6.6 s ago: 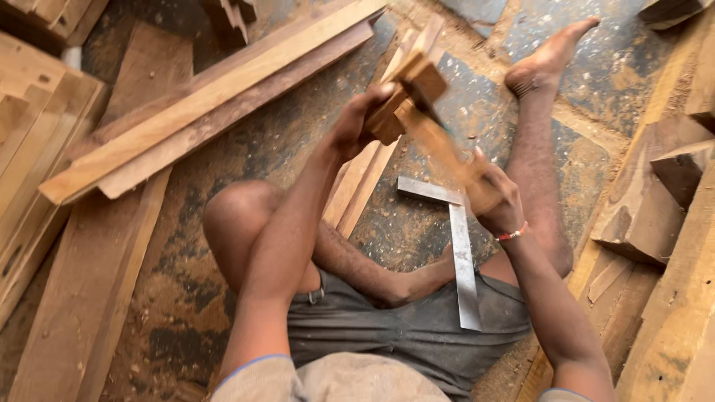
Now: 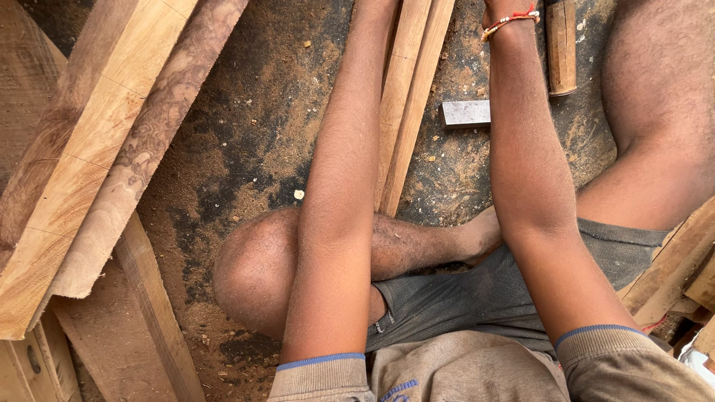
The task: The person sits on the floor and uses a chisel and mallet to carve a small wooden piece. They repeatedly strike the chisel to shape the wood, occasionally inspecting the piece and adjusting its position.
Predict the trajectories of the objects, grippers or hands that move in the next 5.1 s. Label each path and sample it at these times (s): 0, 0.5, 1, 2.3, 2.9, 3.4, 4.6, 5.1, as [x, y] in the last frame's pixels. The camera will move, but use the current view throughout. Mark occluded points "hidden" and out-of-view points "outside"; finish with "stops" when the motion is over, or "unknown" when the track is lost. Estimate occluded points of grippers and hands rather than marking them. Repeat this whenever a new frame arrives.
wide teal chisel with wooden handle: [561, 39] [561, 39] [561, 39] [638, 27] [602, 143] [655, 160] hidden hidden

